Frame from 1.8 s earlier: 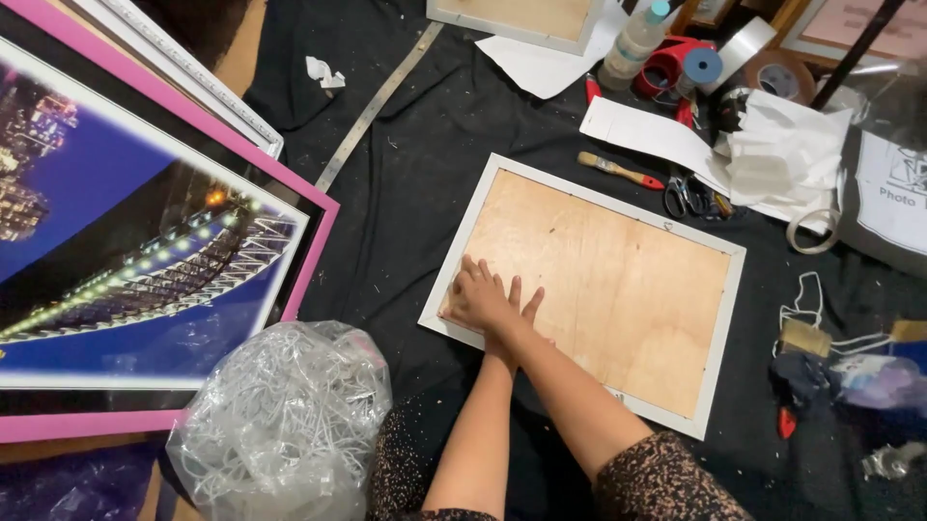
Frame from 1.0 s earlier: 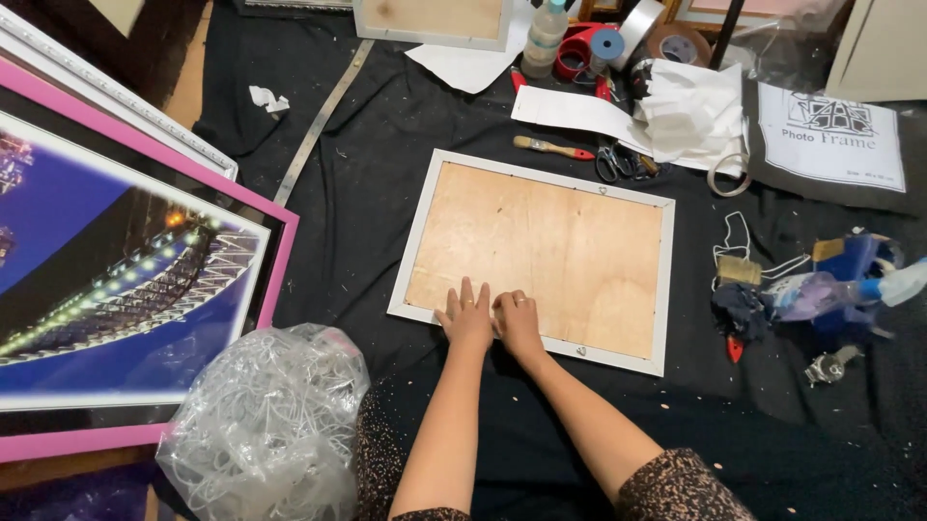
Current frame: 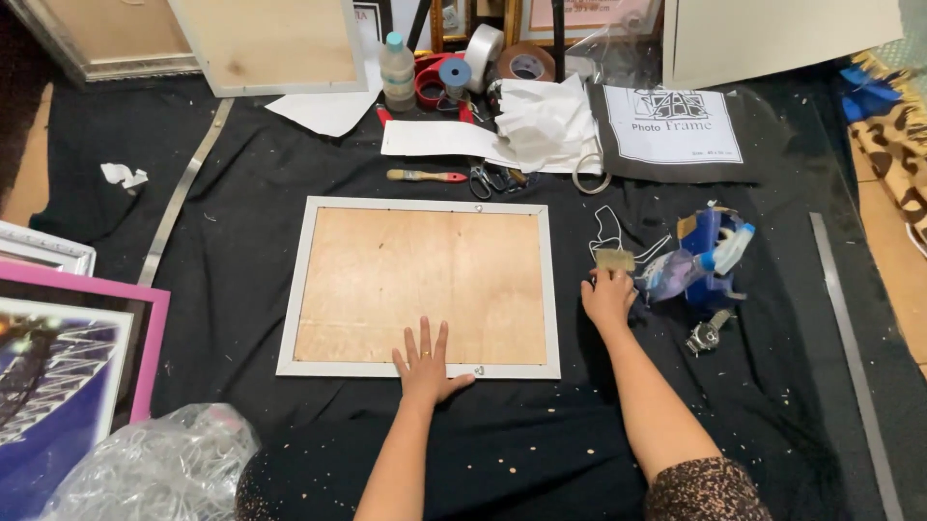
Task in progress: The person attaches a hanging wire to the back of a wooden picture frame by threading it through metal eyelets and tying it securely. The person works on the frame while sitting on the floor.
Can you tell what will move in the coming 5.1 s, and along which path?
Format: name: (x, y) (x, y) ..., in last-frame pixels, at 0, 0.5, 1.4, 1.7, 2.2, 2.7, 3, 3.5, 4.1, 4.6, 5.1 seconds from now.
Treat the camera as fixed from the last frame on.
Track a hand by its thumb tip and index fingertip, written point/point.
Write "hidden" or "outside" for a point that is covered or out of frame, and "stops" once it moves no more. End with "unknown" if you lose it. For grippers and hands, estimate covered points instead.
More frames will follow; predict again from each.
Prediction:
white picture frame with plywood back: (424, 284) (441, 280) (406, 275) stops
thin white hanging wire: (616, 227) (637, 229) (628, 235) (563, 298) (552, 324) (469, 336) (465, 357) (462, 354) (453, 327) (443, 343) (465, 330)
left hand: (474, 378)/(443, 324) (474, 383)/(457, 321) (415, 362)/(413, 326) (496, 351)/(504, 365) (504, 396)/(507, 408) (283, 361)/(288, 360) (284, 357)/(292, 348) (382, 336)/(390, 331) (441, 342)/(449, 333) (403, 337)/(407, 330) (450, 357)/(445, 349)
right hand: (585, 283)/(593, 275) (609, 259)/(617, 251) (591, 274)/(576, 260) (491, 386)/(491, 375) (577, 290)/(529, 311) (634, 287)/(623, 286) (573, 288)/(566, 282) (529, 339)/(531, 344) (467, 367)/(465, 361) (462, 409)/(456, 413) (551, 310)/(557, 308)

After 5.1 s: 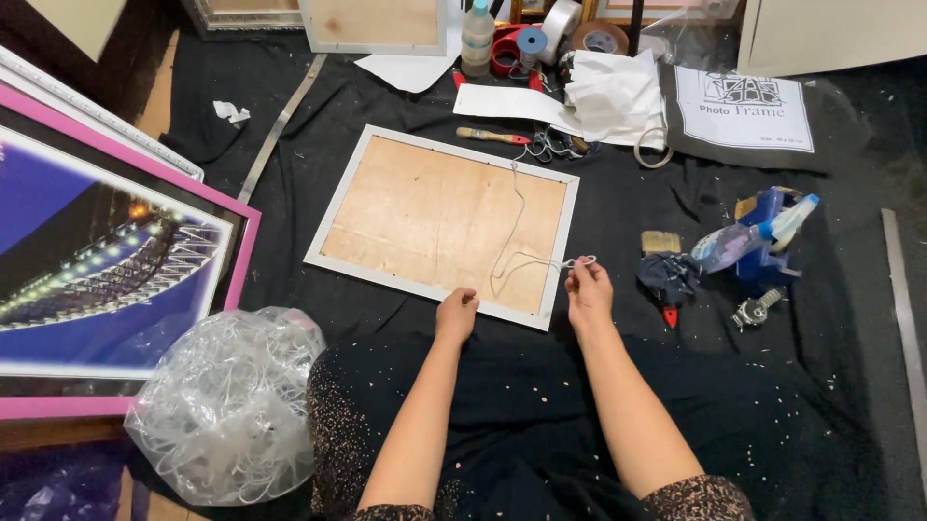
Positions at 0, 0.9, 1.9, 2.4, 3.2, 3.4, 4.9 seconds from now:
thin white hanging wire: (495, 269) (520, 255) (518, 252) (519, 255) (521, 255) (521, 255) (520, 240)
left hand: (478, 299)/(474, 293) (457, 298)/(462, 294) (466, 304)/(469, 297) (466, 306)/(470, 302) (473, 308)/(472, 302) (474, 308)/(472, 301) (487, 303)/(484, 294)
right hand: (576, 259)/(582, 258) (512, 291)/(508, 286) (488, 296)/(491, 292) (483, 300)/(487, 297) (481, 305)/(486, 302) (480, 304)/(482, 300) (521, 252)/(514, 246)

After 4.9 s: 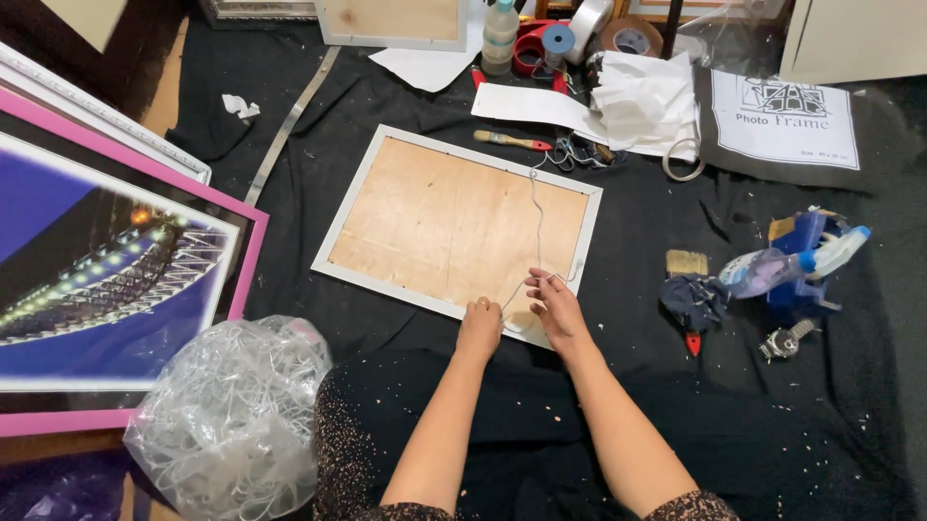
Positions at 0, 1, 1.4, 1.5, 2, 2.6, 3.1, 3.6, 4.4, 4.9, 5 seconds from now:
thin white hanging wire: (539, 260) (547, 276) (559, 272) (559, 272) (547, 265) (552, 267) (552, 265) (551, 263) (540, 266) (528, 269) (528, 268)
left hand: (500, 324)/(498, 314) (507, 317)/(507, 317) (506, 309)/(510, 312) (506, 306)/(510, 309) (504, 296)/(505, 293) (523, 312)/(517, 303) (513, 320)/(513, 315) (513, 324)/(509, 320) (507, 317)/(503, 315) stops
right hand: (540, 277)/(532, 269) (504, 332)/(505, 314) (522, 304)/(518, 300) (520, 306)/(517, 301) (520, 314)/(513, 303) (515, 303)/(513, 300) (523, 291)/(520, 287) (539, 274)/(538, 272) (527, 312)/(527, 301) (506, 314)/(507, 313) (508, 311)/(510, 311)

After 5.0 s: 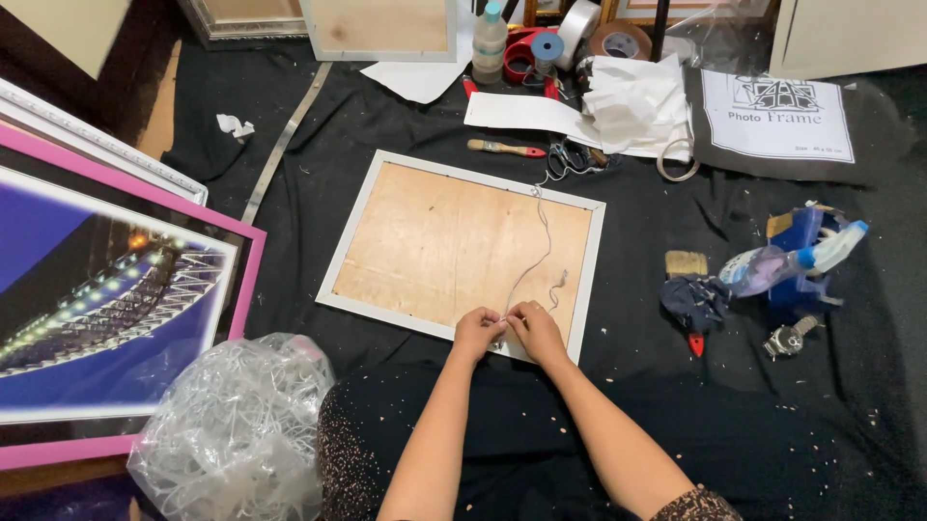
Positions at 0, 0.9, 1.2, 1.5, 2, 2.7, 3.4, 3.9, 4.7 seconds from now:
thin white hanging wire: (526, 274) (520, 274) (519, 273) (513, 274) (510, 274) (503, 275) stops
left hand: (509, 326)/(503, 320) (497, 322)/(495, 319) stops
right hand: (507, 317)/(509, 317) (502, 330)/(501, 327) (500, 330)/(496, 322) (496, 342)/(491, 329) (501, 332)/(502, 330) (520, 300)/(524, 311) (498, 331)/(500, 326) (497, 325)/(502, 322) (500, 321)/(504, 318)

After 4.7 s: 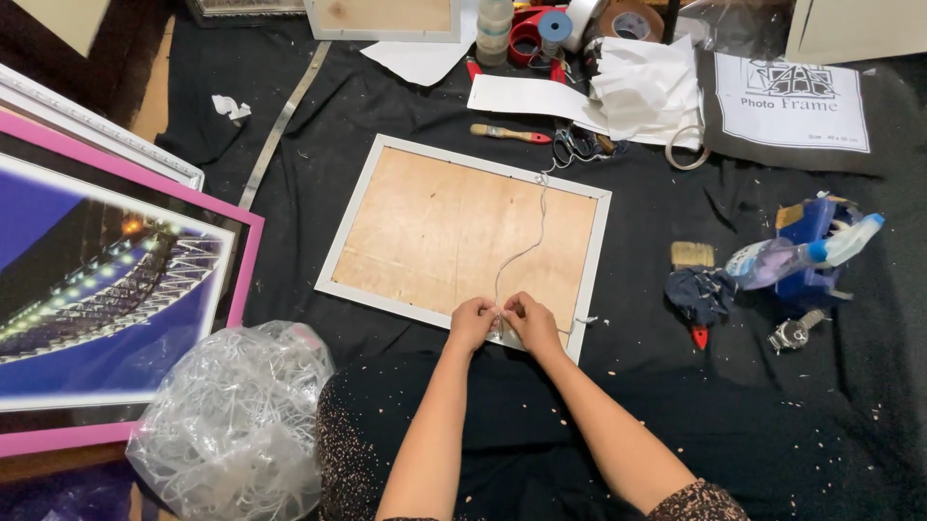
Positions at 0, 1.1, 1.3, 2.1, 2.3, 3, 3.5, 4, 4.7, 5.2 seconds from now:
right hand: (502, 312)/(506, 309) (495, 327)/(503, 323) (500, 324)/(505, 321) (529, 286)/(532, 296) (537, 280)/(541, 292) (531, 290)/(540, 277) (500, 312)/(501, 310) (503, 317)/(506, 313) (499, 318)/(501, 313) (484, 330)/(488, 320)

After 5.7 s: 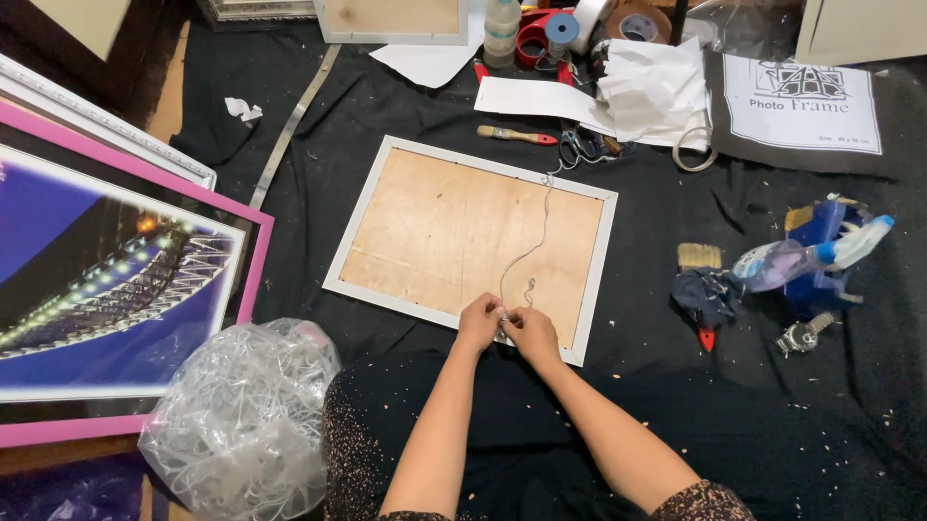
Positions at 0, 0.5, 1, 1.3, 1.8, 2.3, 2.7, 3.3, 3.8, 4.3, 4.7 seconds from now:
right hand: (502, 325)/(505, 321) (510, 307)/(509, 315) (512, 299)/(513, 304) (514, 304)/(513, 317) (570, 273)/(574, 278) (503, 319)/(505, 315) (506, 317)/(513, 314) (496, 330)/(498, 322) (506, 325)/(510, 322) (505, 312)/(507, 316) (527, 301)/(525, 305)

